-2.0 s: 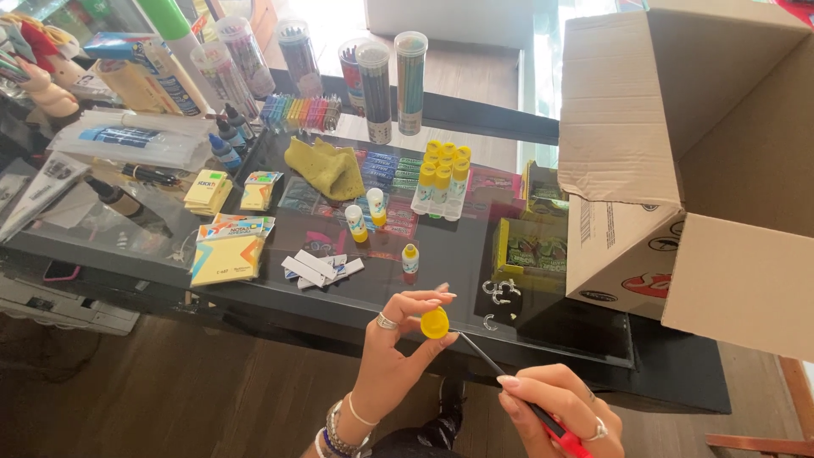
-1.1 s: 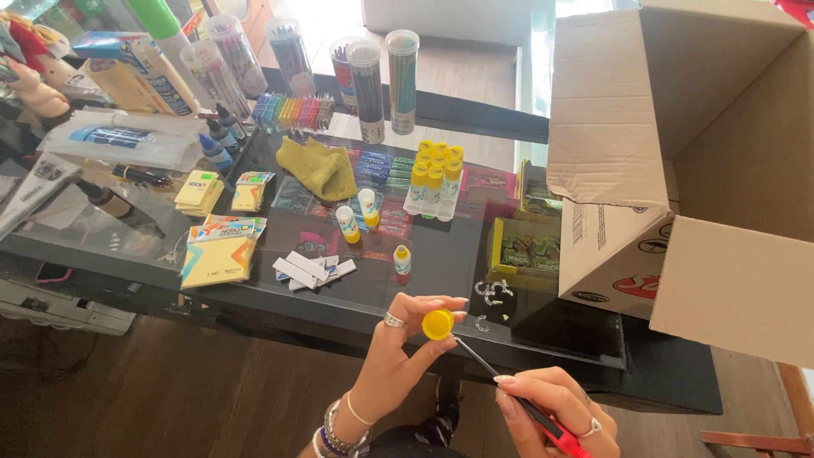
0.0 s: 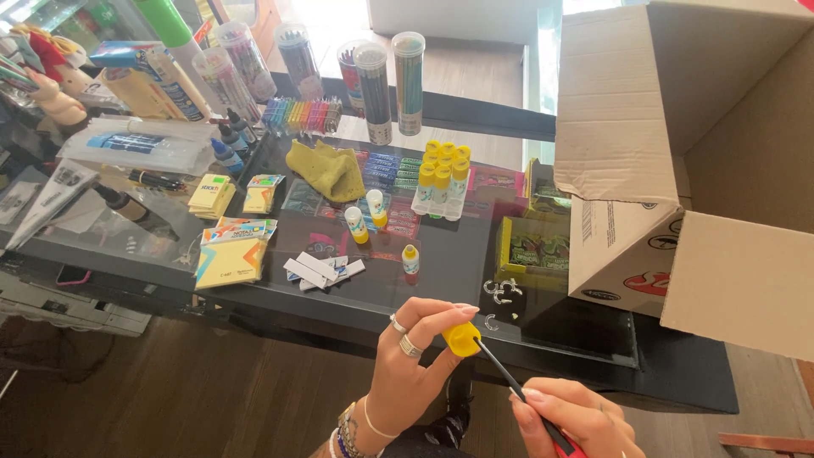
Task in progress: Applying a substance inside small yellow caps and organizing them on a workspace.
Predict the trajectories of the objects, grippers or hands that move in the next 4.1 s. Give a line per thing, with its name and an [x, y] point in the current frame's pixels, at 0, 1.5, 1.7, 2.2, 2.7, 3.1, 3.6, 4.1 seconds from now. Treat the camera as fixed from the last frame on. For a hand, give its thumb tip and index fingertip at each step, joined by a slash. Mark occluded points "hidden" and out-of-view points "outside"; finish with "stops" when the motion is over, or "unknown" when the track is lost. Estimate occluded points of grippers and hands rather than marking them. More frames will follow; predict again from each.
yellow glue stick cap: [462, 338] [450, 324] [425, 321] [447, 349] [469, 353] [480, 357] [458, 349] [468, 350]
red and black craft knife: [527, 399] [496, 387] [505, 393] [513, 415] [513, 403] [530, 390] [532, 406] [495, 409]
left hand: [471, 337]/[469, 312] [460, 334]/[458, 302] [446, 328]/[430, 308] [450, 348]/[465, 323] [464, 336]/[482, 323] [473, 339]/[491, 327] [482, 354]/[461, 335] [464, 359]/[484, 328]
right hand: [519, 399]/[527, 389] [473, 379]/[484, 376] [501, 400]/[508, 388] [515, 429]/[528, 424] [501, 404]/[510, 399] [508, 370]/[514, 377] [525, 401]/[530, 396] [491, 421]/[504, 415]

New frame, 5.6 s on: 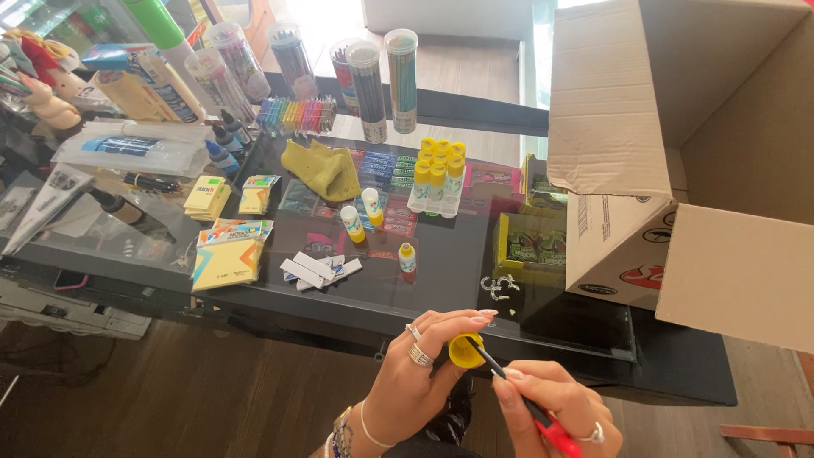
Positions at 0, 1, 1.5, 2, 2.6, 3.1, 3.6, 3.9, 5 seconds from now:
red and black craft knife: [521, 396] [504, 409] [510, 414] [518, 411] [540, 403] [548, 409] [528, 395] [528, 381] [513, 392]
left hand: [473, 349]/[482, 325] [480, 353]/[491, 330] [481, 354]/[493, 332] [477, 355]/[487, 332] [485, 359]/[489, 325] [495, 365]/[496, 328] [489, 360]/[491, 322] [486, 360]/[489, 323] [493, 360]/[488, 323]
right hand: [501, 379]/[507, 382] [490, 397]/[503, 395] [499, 416]/[514, 407] [493, 387]/[506, 396] [519, 389]/[526, 388] [533, 401]/[540, 396] [506, 378]/[516, 383] [509, 369]/[515, 373] [504, 387]/[517, 382]

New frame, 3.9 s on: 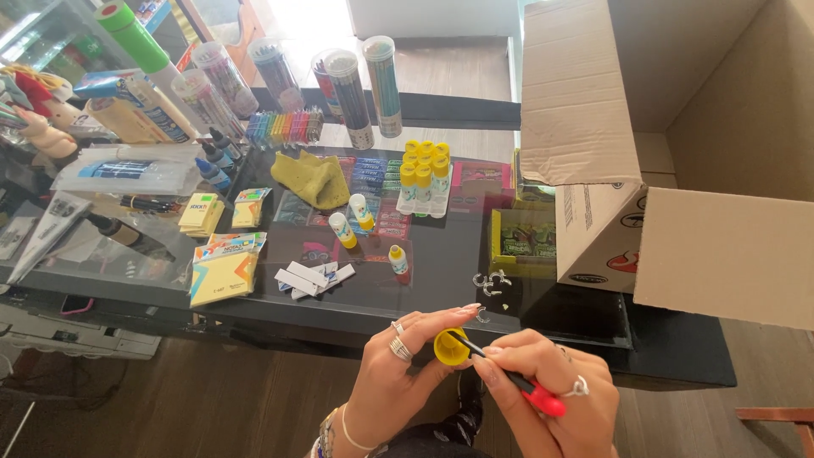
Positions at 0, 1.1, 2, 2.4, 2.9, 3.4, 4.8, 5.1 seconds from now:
yellow glue stick cap: [452, 347] [456, 346] [460, 363] [462, 371] [454, 373] [458, 379] [467, 375] [464, 373]
red and black craft knife: [505, 371] [496, 384] [498, 403] [498, 413] [482, 414] [493, 417] [537, 407] [546, 400]
left hand: [468, 354]/[467, 318] [474, 354]/[466, 317] [472, 363]/[471, 335] [473, 365]/[474, 343] [464, 364]/[466, 345] [468, 368]/[473, 350] stops
right hand: [485, 361]/[493, 365] [486, 380]/[498, 373] [501, 413]/[506, 405] [501, 419]/[509, 431] [478, 429]/[508, 441] [492, 419]/[506, 426] [504, 391]/[518, 392] [522, 391]/[524, 392]

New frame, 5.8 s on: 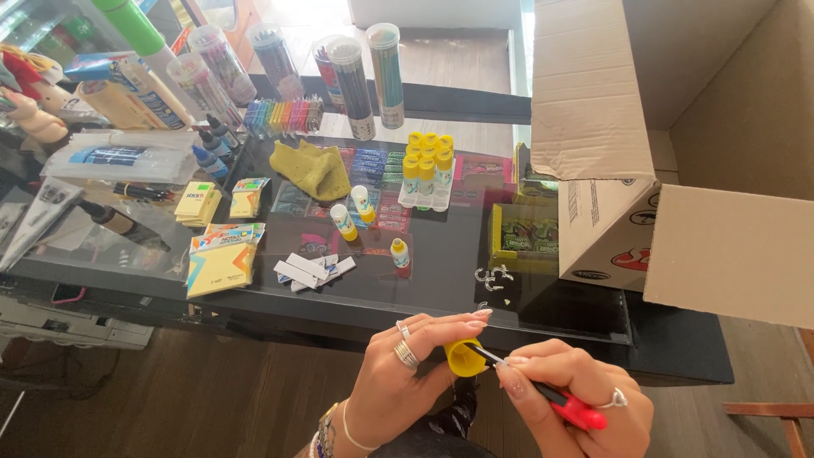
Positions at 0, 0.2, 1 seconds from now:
right hand: [506, 366]/[513, 374] [512, 366]/[515, 375] [507, 385]/[512, 384]

